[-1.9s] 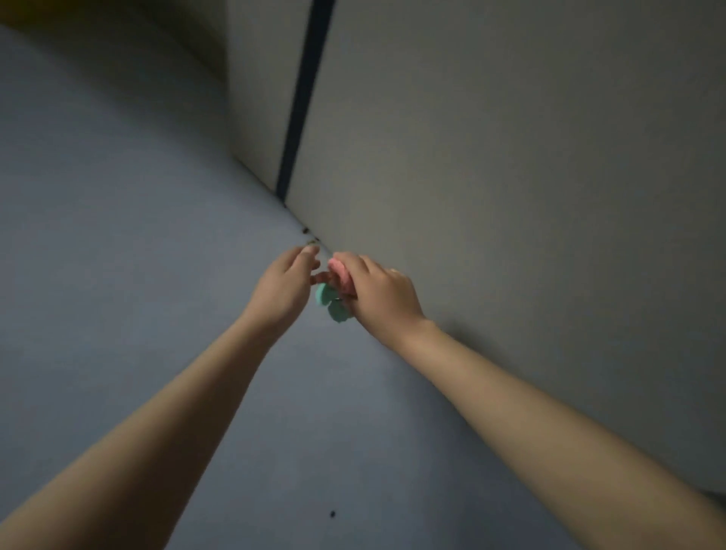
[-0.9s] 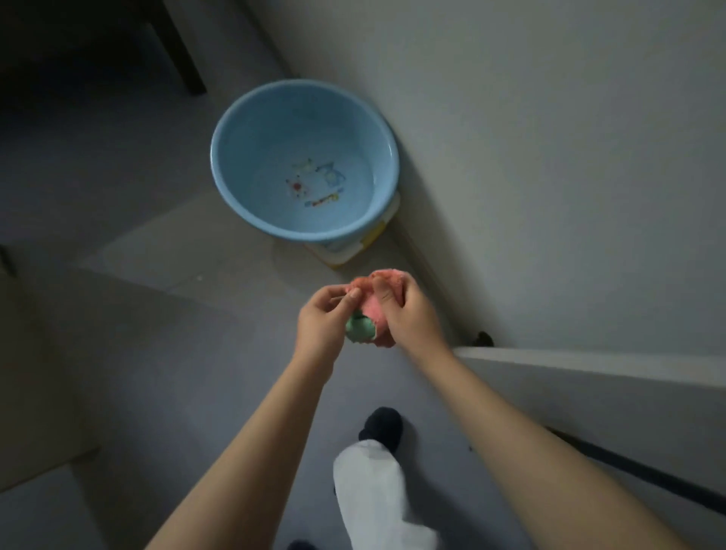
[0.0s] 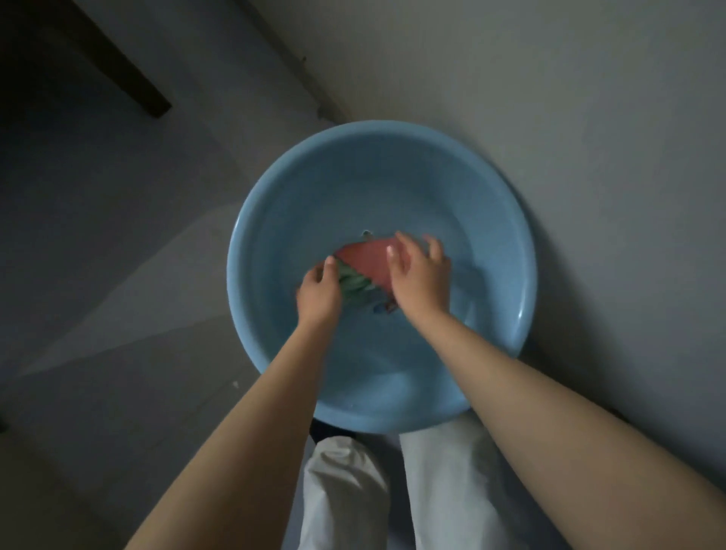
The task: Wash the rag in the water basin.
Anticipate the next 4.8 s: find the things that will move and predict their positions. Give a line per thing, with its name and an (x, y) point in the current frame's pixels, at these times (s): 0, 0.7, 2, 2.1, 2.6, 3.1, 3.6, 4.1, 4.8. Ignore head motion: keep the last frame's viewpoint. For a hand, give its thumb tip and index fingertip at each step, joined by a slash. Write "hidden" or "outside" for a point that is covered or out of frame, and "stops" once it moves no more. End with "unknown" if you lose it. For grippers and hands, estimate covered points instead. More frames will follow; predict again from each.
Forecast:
pink and green rag: (366, 269) (361, 238) (383, 259) (383, 264) (366, 256) (375, 276) (357, 252) (378, 283) (399, 266)
left hand: (328, 256)/(329, 265) (336, 219)/(372, 239) (342, 240)/(338, 249) (342, 245)/(334, 250) (344, 238)/(377, 262) (339, 255)/(337, 254) (339, 233)/(369, 260) (330, 261)/(322, 265) (381, 258)/(391, 241)
right hand: (392, 250)/(399, 236) (371, 209)/(353, 236) (437, 230)/(430, 249) (426, 244)/(421, 255) (376, 222)/(367, 257) (413, 249)/(414, 263) (365, 222)/(356, 256) (422, 252)/(421, 271) (421, 226)/(412, 227)

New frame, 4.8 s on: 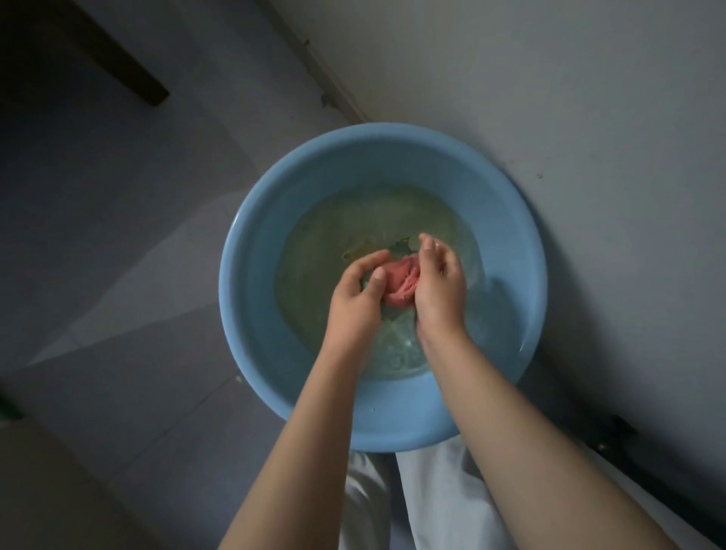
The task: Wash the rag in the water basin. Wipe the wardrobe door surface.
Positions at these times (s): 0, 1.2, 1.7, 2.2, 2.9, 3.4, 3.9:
pink and green rag: (399, 280) (379, 273) (397, 281) (396, 282) hidden hidden hidden
left hand: (380, 272)/(392, 255) (342, 243)/(369, 230) (386, 261)/(401, 247) (373, 265)/(396, 250) unknown
right hand: (425, 238)/(415, 238) (384, 243)/(396, 272) (411, 220)/(394, 264) (406, 222)/(383, 269) unknown

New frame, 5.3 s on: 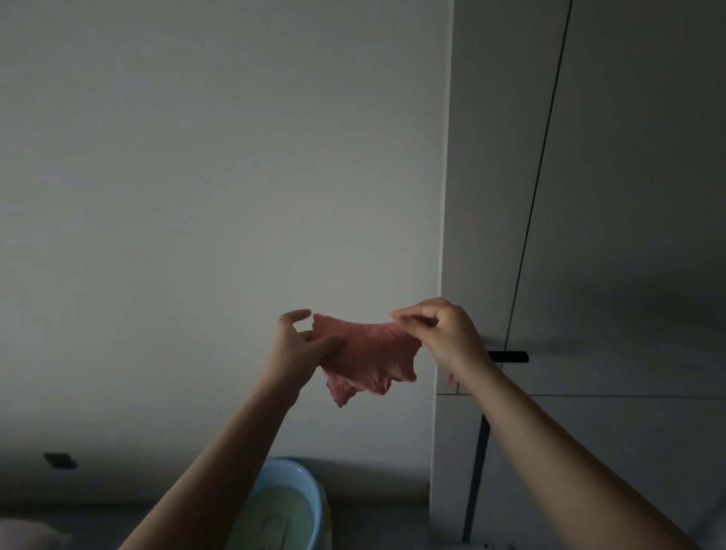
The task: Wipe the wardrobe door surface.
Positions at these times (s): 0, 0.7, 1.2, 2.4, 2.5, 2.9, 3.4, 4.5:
pink and green rag: (365, 355) (512, 308) (623, 243) outside outside outside outside outside
left hand: (343, 332)/(312, 310) (481, 260)/(481, 268) (651, 183)/(655, 180) (547, 24)/(544, 27) outside outside outside outside
right hand: (393, 318)/(390, 313) (564, 275)/(529, 289) outside/(664, 206) unknown

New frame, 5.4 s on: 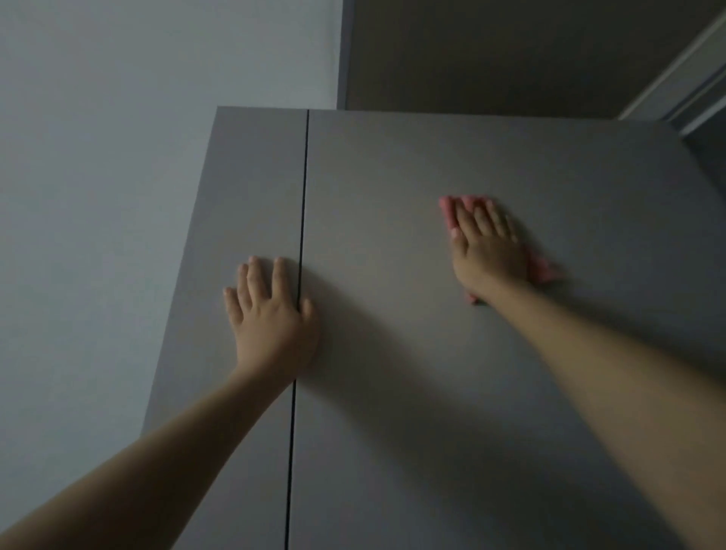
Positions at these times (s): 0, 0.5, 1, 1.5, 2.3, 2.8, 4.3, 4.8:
pink and green rag: (490, 244) (521, 245) (607, 252) (668, 284) (673, 284) (544, 313) (267, 349) (347, 405)
left hand: (302, 292)/(275, 251) (365, 288)/(325, 248) (526, 280)/(486, 235) (561, 280)/(524, 242) (547, 289)/(502, 269) (404, 322)/(373, 300) (151, 428)/(149, 375) (191, 481)/(149, 426)
right hand: (456, 228)/(460, 200) (487, 229)/(489, 202) (578, 236)/(570, 209) (637, 270)/(616, 240) (625, 281)/(616, 241) (496, 309)/(493, 271) (222, 377)/(198, 351) (299, 427)/(272, 390)

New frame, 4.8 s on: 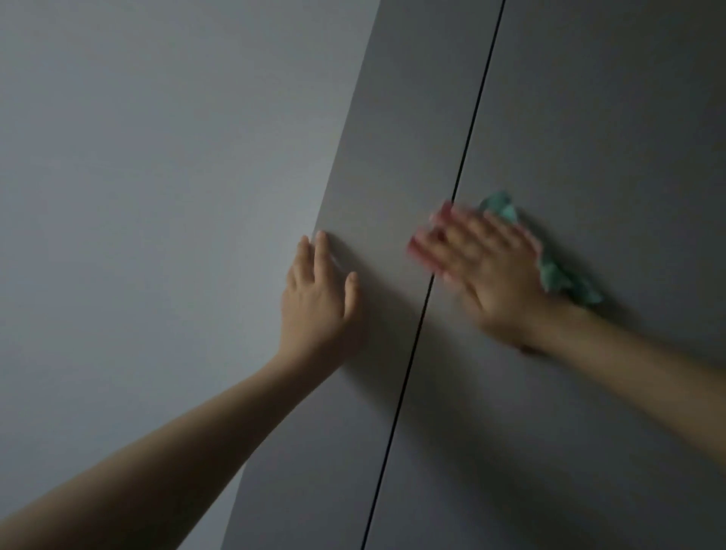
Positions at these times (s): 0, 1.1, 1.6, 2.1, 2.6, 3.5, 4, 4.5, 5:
pink and green rag: (495, 260) outside outside outside outside outside outside outside outside
left hand: (353, 276)/(319, 229) (561, 294)/(519, 236) (653, 307)/(600, 241) outside/(709, 254) outside outside outside outside/(711, 479) outside/(622, 475)
right hand: (443, 265)/(422, 229) (649, 308)/(640, 256) (720, 334)/(724, 275) outside outside outside outside outside outside

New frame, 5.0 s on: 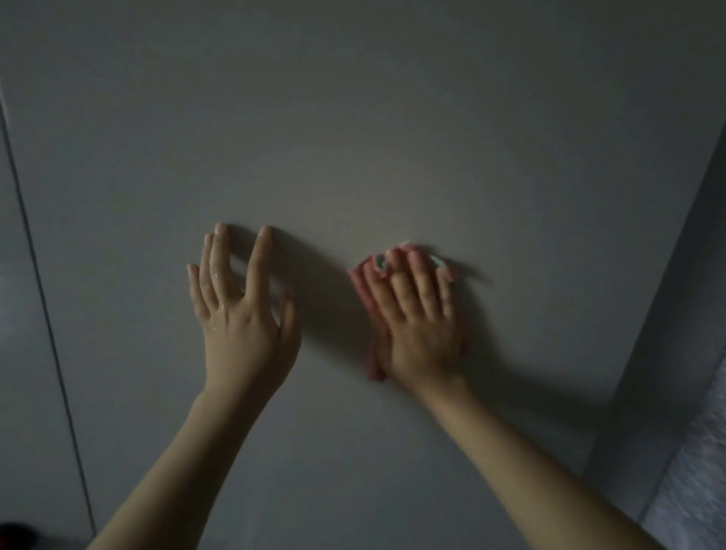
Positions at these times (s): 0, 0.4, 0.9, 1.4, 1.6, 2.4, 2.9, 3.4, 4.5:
pink and green rag: (406, 303) (294, 293) (156, 289) (58, 294) (61, 230) (118, 295) (299, 295) (466, 318) (529, 410)
left hand: (286, 285)/(263, 226) (172, 277)/(146, 218) (23, 286)/(3, 224) outside outside outside (96, 317)/(43, 262) (267, 332)/(228, 278) (397, 388)/(363, 330)
right hand: (376, 308)/(377, 258) (261, 292)/(260, 238) (130, 286)/(117, 235) (43, 295)/outside (33, 221)/(34, 164) (101, 296)/(82, 245) (280, 287)/(291, 239) (442, 309)/(469, 272) (511, 397)/(534, 376)

